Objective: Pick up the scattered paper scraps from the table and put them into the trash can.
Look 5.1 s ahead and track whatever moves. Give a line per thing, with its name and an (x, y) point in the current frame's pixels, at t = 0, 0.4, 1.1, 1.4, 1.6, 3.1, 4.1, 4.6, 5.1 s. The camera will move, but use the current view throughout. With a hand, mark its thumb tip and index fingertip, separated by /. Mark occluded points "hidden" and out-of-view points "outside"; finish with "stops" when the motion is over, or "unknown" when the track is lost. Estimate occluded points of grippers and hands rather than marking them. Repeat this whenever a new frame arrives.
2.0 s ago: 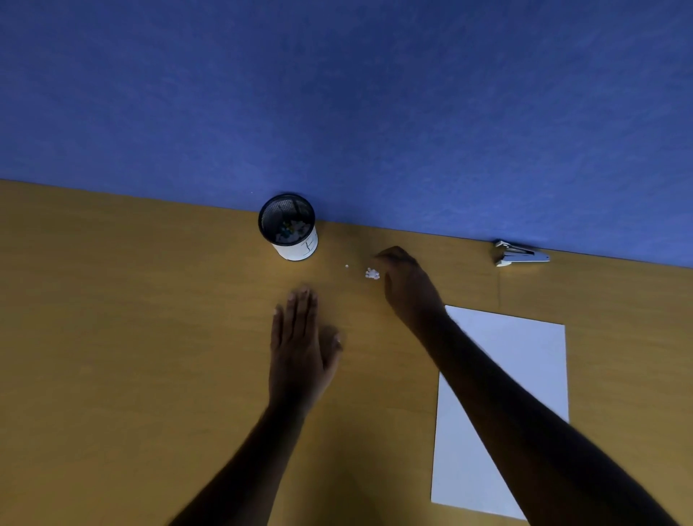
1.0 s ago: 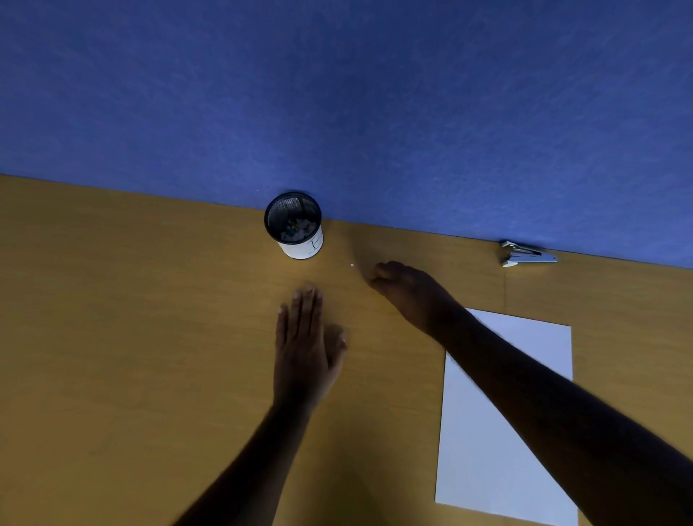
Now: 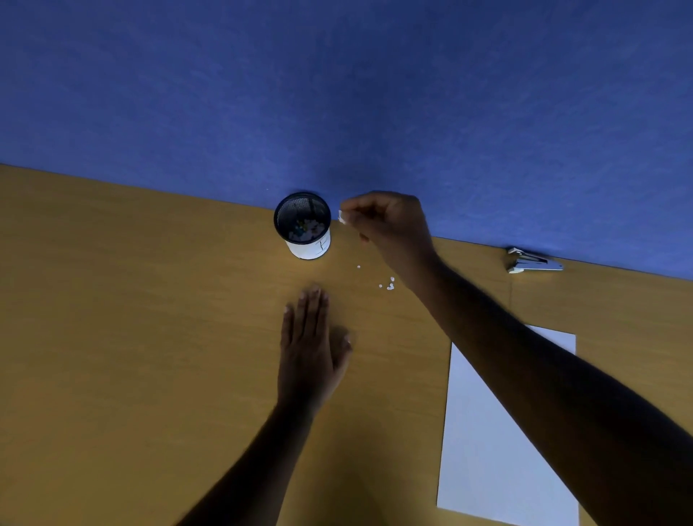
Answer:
white paper scraps: (342, 217) (309, 209) hidden hidden hidden hidden hidden hidden hidden
white paper scraps: (391, 285) (391, 285) (391, 285) (391, 285) (391, 285) (383, 286) (383, 288) (381, 287) (404, 273)
right hand: (349, 216)/(347, 211) (311, 203)/(308, 202) (309, 203)/(307, 206) (311, 201)/(309, 203) (318, 195)/(305, 191) (394, 295)/(382, 279) (402, 306)/(384, 287) (397, 304)/(386, 292) (405, 275)/(405, 262)

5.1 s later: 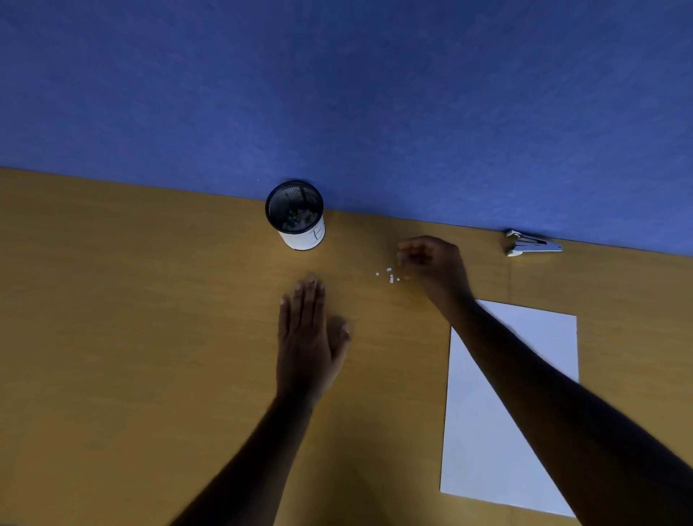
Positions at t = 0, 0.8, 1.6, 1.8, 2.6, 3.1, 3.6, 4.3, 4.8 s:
white paper scraps: (401, 260) (290, 193) hidden hidden hidden hidden hidden hidden hidden
white paper scraps: (391, 277) (391, 277) (391, 277) (391, 277) (380, 279) (396, 286) (401, 279) (409, 269) hidden
right hand: (402, 262)/(401, 248) (298, 193)/(294, 193) (363, 217)/(354, 215) (394, 268)/(373, 251) (398, 297)/(375, 279) (409, 295)/(399, 281) (396, 289)/(384, 280) (411, 266)/(416, 268) (404, 277)/(408, 277)

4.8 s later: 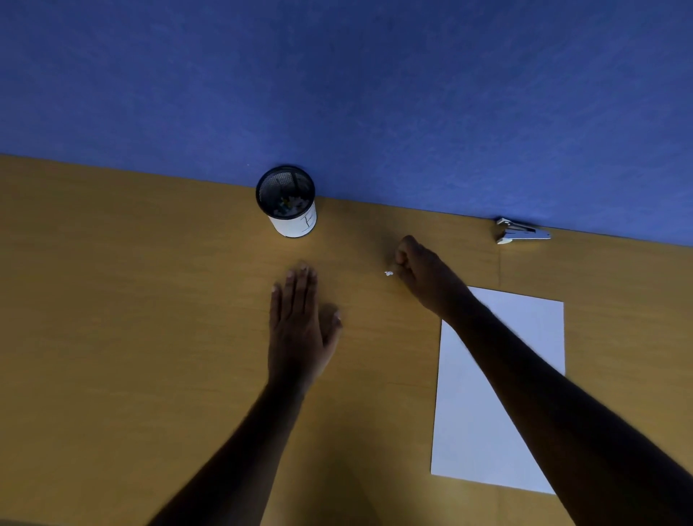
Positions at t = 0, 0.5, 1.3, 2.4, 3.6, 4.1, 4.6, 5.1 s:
white paper scraps: hidden hidden (386, 226) (282, 186) hidden hidden hidden hidden
right hand: (396, 264)/(400, 264) (391, 269)/(397, 271) (387, 228)/(397, 232) (288, 190)/(286, 181) (389, 248)/(386, 245) (420, 284)/(398, 271) (397, 276)/(393, 275) (400, 274)/(400, 275)

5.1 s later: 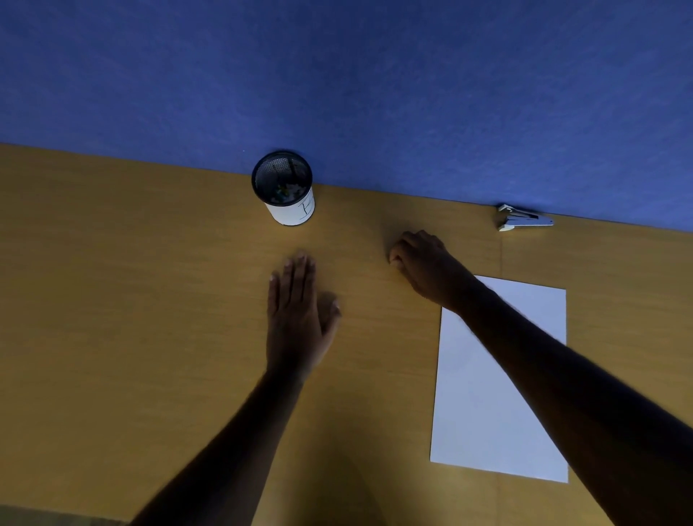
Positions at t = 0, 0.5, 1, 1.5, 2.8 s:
white paper scraps: (394, 261) (373, 212) (281, 174) hidden hidden
right hand: (399, 261)/(399, 263) (373, 213)/(377, 221) (286, 175)/(289, 173) (290, 163)/(283, 170) (476, 318)/(469, 313)

